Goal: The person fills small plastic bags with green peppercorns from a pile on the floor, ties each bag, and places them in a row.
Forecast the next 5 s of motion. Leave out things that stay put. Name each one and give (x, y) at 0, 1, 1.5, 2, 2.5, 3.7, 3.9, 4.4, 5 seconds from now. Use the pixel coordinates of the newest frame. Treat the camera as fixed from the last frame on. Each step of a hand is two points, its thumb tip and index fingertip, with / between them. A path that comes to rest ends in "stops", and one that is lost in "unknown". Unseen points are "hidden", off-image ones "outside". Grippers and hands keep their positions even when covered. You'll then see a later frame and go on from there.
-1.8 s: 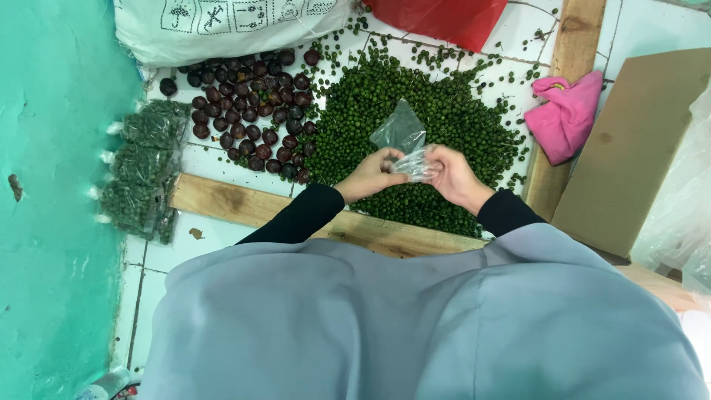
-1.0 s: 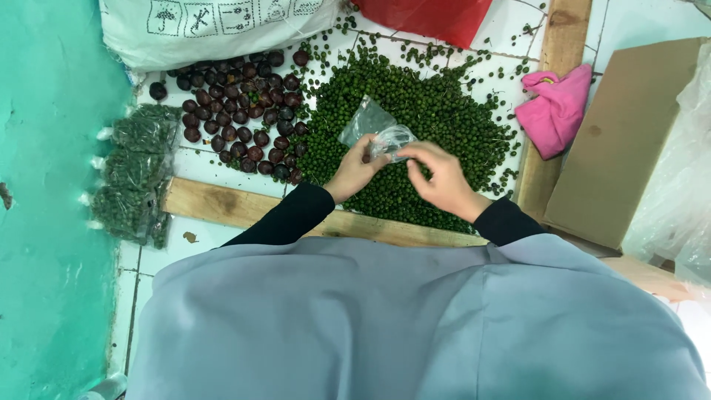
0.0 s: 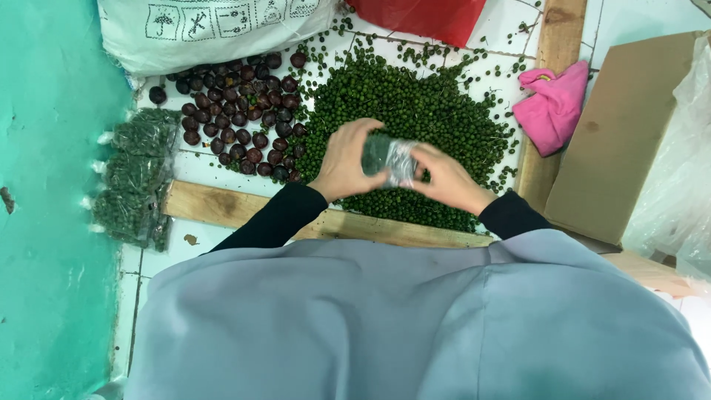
small clear plastic bag: (391, 160) (354, 152) (354, 153) (376, 165) (377, 161) (378, 167) (378, 164) (374, 162) (382, 169)
left hand: (389, 172)/(383, 124) (370, 167)/(351, 129) (369, 168)/(352, 131) (388, 187)/(379, 143) (394, 183)/(381, 138) (387, 187)/(380, 148) (392, 184)/(383, 143) (382, 183)/(375, 141) (389, 191)/(386, 149)
right hand: (403, 186)/(402, 158) (407, 139)/(401, 119) (426, 136)/(420, 125) (435, 151)/(423, 117) (395, 166)/(380, 135) (413, 149)/(407, 140) (404, 154)/(393, 148) (412, 166)/(410, 150) (399, 163)/(392, 148)

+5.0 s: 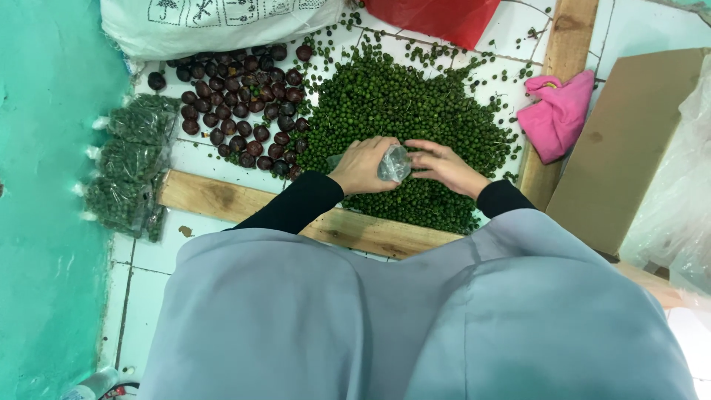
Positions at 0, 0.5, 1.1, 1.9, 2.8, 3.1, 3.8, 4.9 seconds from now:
small clear plastic bag: (392, 164) (381, 154) (383, 161) (387, 153) (392, 162) (388, 155) (380, 147) (382, 143)
left hand: (398, 187)/(397, 144) (387, 172)/(379, 133) (389, 179)/(383, 142) (395, 172)/(387, 131) (397, 183)/(395, 142) (399, 175)/(392, 134) (385, 169)/(380, 126) (392, 154)/(383, 122)
right hand: (411, 158)/(403, 144) (421, 170)/(423, 140) (439, 143)/(436, 134) (413, 142)/(407, 132) (428, 157)/(427, 152) (408, 150)/(399, 124) (415, 169)/(411, 165) (425, 131)/(416, 119)

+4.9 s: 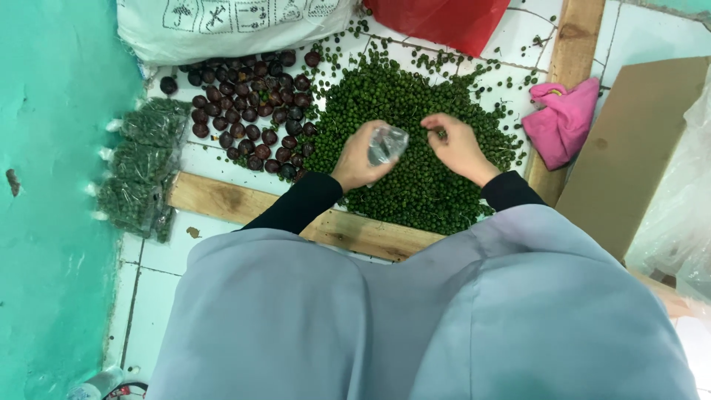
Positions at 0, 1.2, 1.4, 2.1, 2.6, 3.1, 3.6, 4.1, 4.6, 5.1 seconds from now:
small clear plastic bag: (387, 147) (397, 163) (397, 164) (395, 165) (394, 167) (395, 168) (394, 167) (393, 165) (394, 168) (395, 151)
handful of green peppercorns: hidden (451, 138) (444, 138) (443, 140) (444, 134) (450, 133) (446, 138) (449, 124) (446, 128) hidden
left hand: (396, 158)/(388, 126) (405, 179)/(404, 145) (403, 179)/(402, 146) (402, 182)/(402, 149) (401, 183)/(402, 150) (401, 183)/(401, 151) (399, 183)/(400, 150) (400, 180)/(399, 148) (400, 183)/(400, 150) (404, 168)/(397, 130)
right hand: (429, 135)/(421, 124) (443, 139)/(464, 140) (450, 145)/(447, 128) (440, 137)/(431, 137) (449, 138)/(447, 123) (449, 124)/(438, 119) (450, 119)/(427, 127) (448, 133)/(437, 118) (441, 132)/(434, 126) (432, 133)/(420, 118)

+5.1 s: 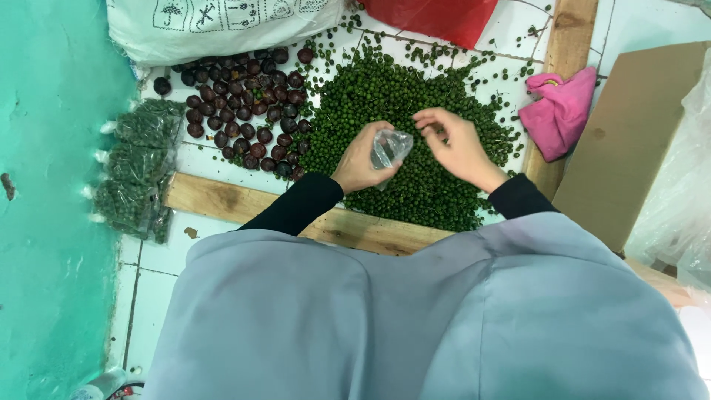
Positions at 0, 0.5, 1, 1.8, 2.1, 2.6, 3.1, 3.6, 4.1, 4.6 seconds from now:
small clear plastic bag: (390, 150) (384, 147) (398, 156) (352, 111) (381, 156) (395, 165) (382, 158) (390, 161) stops
left hand: (399, 166)/(391, 128) (389, 167)/(385, 127) (403, 177)/(403, 137) (361, 123)/(350, 87) (384, 173)/(385, 139) (402, 183)/(406, 147) (388, 172)/(386, 137) (397, 179)/(390, 142) (397, 180)/(391, 144) (393, 184)/(392, 147)
right hand: (426, 131)/(413, 116) (424, 176)/(421, 167) (440, 139)/(432, 137) (428, 181)/(423, 177) (436, 155)/(433, 151) (409, 164)/(402, 143) (419, 180)/(419, 160) (424, 168)/(424, 159) (436, 151)/(419, 133) (413, 145)/(409, 133)

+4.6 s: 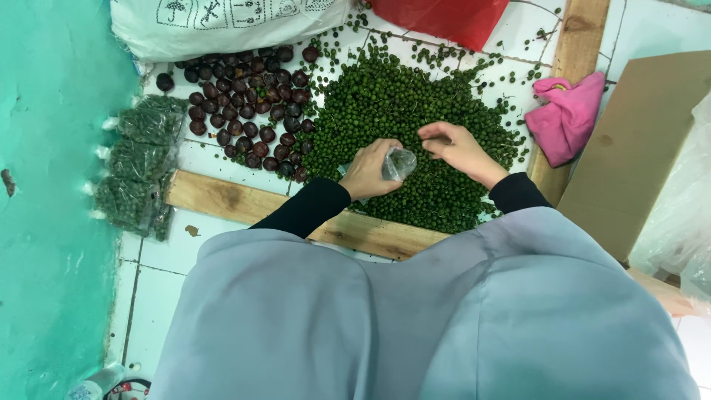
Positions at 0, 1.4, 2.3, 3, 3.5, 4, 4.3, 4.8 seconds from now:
small clear plastic bag: (397, 166) (397, 154) (381, 151) (388, 153) (388, 151) (387, 150) (364, 129) (391, 153)
left hand: (400, 183)/(400, 146) (403, 169)/(399, 135) (385, 171)/(383, 133) (392, 172)/(391, 137) (390, 172)/(390, 135) (391, 169)/(389, 133) (371, 138)/(359, 110) (392, 173)/(394, 135)
right hand: (422, 144)/(418, 132) (426, 161)/(404, 134) (428, 170)/(423, 165) (432, 178)/(420, 170) (432, 145)/(431, 137) (418, 144)/(410, 138) (425, 197)/(416, 171) (436, 160)/(429, 153)

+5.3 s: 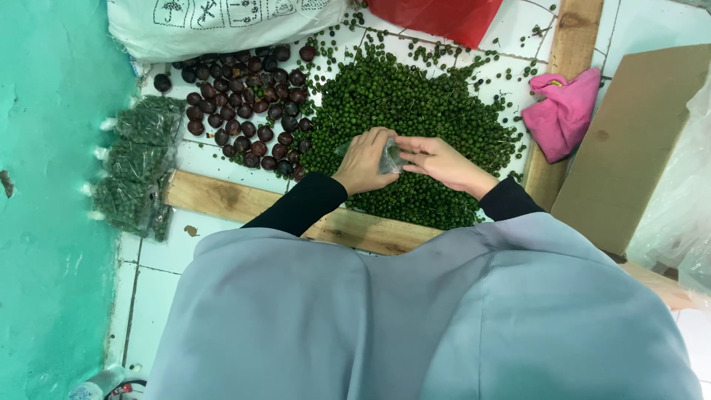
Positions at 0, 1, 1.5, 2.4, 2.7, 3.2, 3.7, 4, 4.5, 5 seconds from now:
small clear plastic bag: (390, 157) (397, 154) (398, 154) (394, 153) (381, 135) (395, 149) (370, 133) (397, 157) (401, 156) (396, 149)
left hand: (398, 174)/(396, 139) (399, 177)/(403, 139) (399, 174)/(403, 138) (397, 169)/(398, 135) (385, 148)/(378, 119) (402, 165)/(399, 129) (374, 144)/(367, 118) (399, 176)/(403, 141) (405, 178)/(407, 141) (401, 166)/(399, 133)
right hand: (411, 160)/(391, 139) (433, 175)/(429, 170) (442, 144)/(426, 135) (418, 155)/(410, 146) (443, 136)/(438, 131) (420, 140)/(403, 121) (436, 194)/(428, 168) (440, 174)/(437, 170) (444, 148)/(433, 134) (431, 130)/(428, 117)

